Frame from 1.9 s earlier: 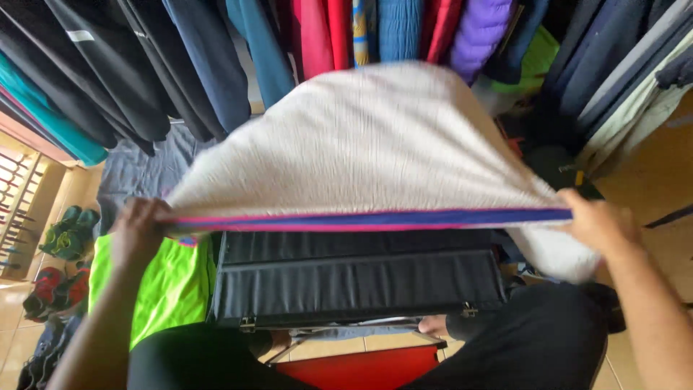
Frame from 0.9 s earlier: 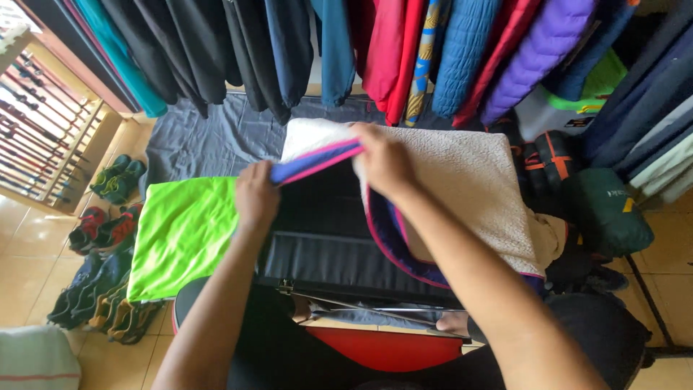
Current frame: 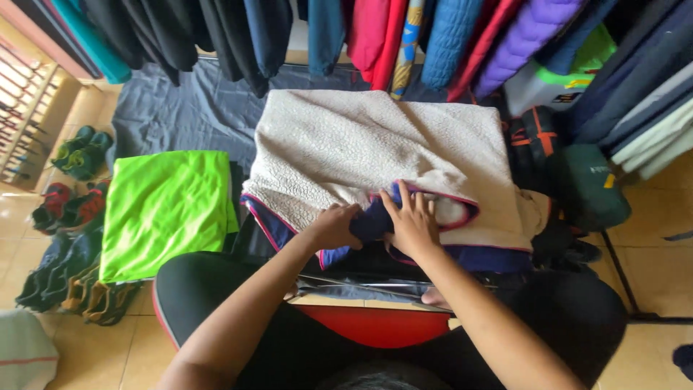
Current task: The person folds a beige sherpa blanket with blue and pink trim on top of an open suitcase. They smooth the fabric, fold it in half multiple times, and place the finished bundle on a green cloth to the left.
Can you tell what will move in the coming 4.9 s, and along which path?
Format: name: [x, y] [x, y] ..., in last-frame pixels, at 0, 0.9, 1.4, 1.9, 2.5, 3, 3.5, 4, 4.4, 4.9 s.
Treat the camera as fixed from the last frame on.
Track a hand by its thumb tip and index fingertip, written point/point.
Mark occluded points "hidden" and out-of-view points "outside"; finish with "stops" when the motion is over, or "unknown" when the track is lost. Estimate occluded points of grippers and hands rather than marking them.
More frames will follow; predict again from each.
left hand: [362, 250]/[360, 215] [283, 228]/[272, 223] [258, 165]/[263, 170] [274, 174]/[252, 174] [268, 170]/[260, 167] [282, 189]/[277, 169] [267, 192]/[265, 181] [256, 183]/[233, 161] [275, 199]/[262, 175] [237, 158]/[234, 146]
right hand: [387, 237]/[383, 193] [303, 161]/[325, 151] [295, 150]/[290, 149] [271, 185]/[279, 175] [296, 169]/[281, 157] [283, 178]/[290, 171] [466, 172]/[468, 156] [496, 223]/[498, 202] [490, 220]/[493, 206] [522, 219]/[513, 200]

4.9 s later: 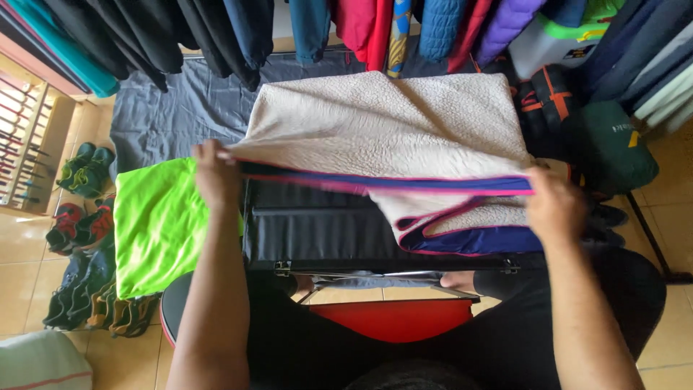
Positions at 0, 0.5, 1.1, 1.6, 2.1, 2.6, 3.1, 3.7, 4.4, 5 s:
beige sherpa blanket with blue and pink trim: [392, 155] [388, 159] [389, 159] [392, 159] [386, 158] [386, 159] [378, 157] [377, 152] [373, 167] [371, 164]
left hand: [230, 161]/[225, 149] [254, 196]/[252, 169] [246, 165]/[235, 157] [271, 184]/[256, 163] [213, 162]/[206, 146] [234, 173]/[242, 158] [190, 165]/[188, 150] [164, 163]/[170, 149] [215, 176]/[208, 182] [262, 175]/[250, 149]
right hand: [539, 193]/[528, 173] [499, 213]/[504, 183] [500, 200]/[505, 187] [499, 200]/[506, 186] [505, 193]/[511, 183] [504, 195]/[511, 182] [526, 192]/[516, 182] [484, 192]/[481, 182] [468, 221]/[465, 207] [482, 209]/[474, 198]

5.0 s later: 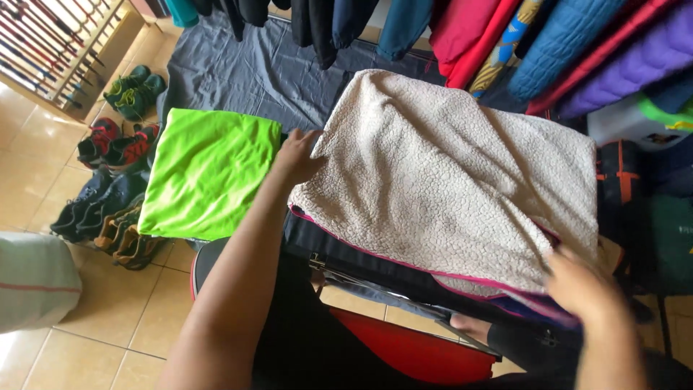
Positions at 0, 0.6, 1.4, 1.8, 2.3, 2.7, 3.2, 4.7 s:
beige sherpa blanket with blue and pink trim: [446, 190] [451, 188] [451, 188] [452, 188] [452, 191] [452, 190] [456, 191] [449, 175]
left hand: [327, 163]/[323, 132] [322, 197]/[323, 151] [353, 166]/[354, 140] [347, 175]/[344, 149] [340, 162]/[335, 161] [333, 151]/[330, 152] [332, 165]/[329, 161] [354, 159]/[349, 156]
right hand: [553, 277]/[542, 261] [371, 180]/[378, 156] [380, 184]/[386, 176] [380, 184]/[386, 186] [385, 185]/[386, 183] [383, 188]/[387, 186] [376, 204]/[380, 202] [376, 108]/[377, 106]

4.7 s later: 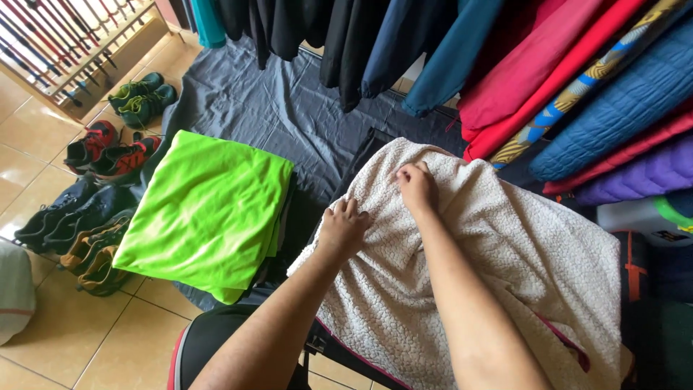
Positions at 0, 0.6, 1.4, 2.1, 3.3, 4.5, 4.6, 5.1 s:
beige sherpa blanket with blue and pink trim: [471, 265] [474, 267] [472, 269] [470, 274] [487, 307] [490, 303] [493, 307] [464, 301]
left hand: [370, 229]/[364, 224] [356, 234]/[354, 216] [361, 245]/[351, 217] [357, 242]/[351, 217] [328, 254]/[313, 246] [270, 209]/[250, 191] [267, 207]/[249, 194] [257, 203]/[237, 187]
right hand: [399, 175]/[400, 173] [395, 176]/[401, 171] [392, 181]/[396, 178] [408, 157]/[404, 170] outside/[596, 371] [598, 385]/[602, 367] outside/[592, 377] outside

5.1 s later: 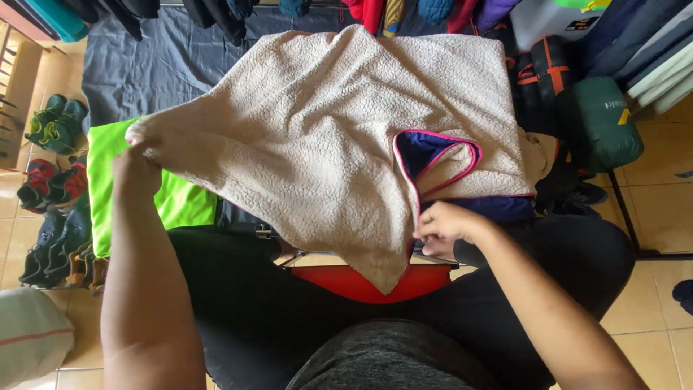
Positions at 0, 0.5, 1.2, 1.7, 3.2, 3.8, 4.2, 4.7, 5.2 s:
beige sherpa blanket with blue and pink trim: [352, 139] [350, 139] [358, 137] [358, 126] [336, 124] [356, 133] [365, 134] [413, 101] [464, 117]
left hand: [153, 139]/[132, 135] [151, 132]/[135, 134] [174, 137]/[139, 119] [176, 138]/[145, 108] [144, 134]/[125, 134] [160, 137]/[139, 151] [164, 165]/[150, 160] outside [427, 190]/[405, 148]
right hand: [413, 235]/[423, 239] [408, 180]/[406, 165] [412, 235]/[393, 232] [382, 176]/[382, 166] [401, 117]/[406, 113] [374, 243]/[371, 217] [376, 238]/[362, 222] [411, 202]/[396, 199] [566, 129]/[573, 111]

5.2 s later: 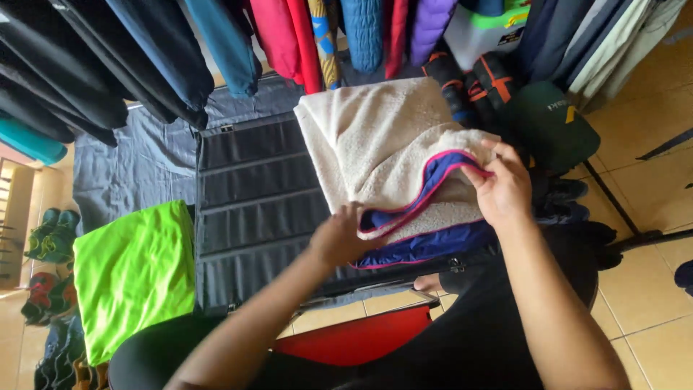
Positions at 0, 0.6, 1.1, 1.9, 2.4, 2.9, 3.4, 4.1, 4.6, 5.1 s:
beige sherpa blanket with blue and pink trim: [395, 168] [400, 161] [397, 168] [397, 172] [366, 161] [327, 176] [344, 176] [350, 173] [344, 174] [354, 139]
left hand: [383, 240]/[354, 204] [285, 211]/[286, 199] [392, 235]/[376, 216] [312, 230]/[287, 199] [185, 189]/[185, 175] [96, 233]/[97, 220] [195, 257]/[190, 238] [178, 241]/[175, 233] [177, 247]/[174, 237] [168, 152]/[165, 158]
right hand: [486, 162]/[487, 145] [573, 155]/[597, 137] [568, 153]/[590, 135] [572, 182]/[580, 156] [573, 182]/[584, 162] [489, 193]/[478, 177] [492, 179]/[488, 170] [501, 203]/[499, 205] [484, 205]/[479, 209] [550, 74]/[550, 77]

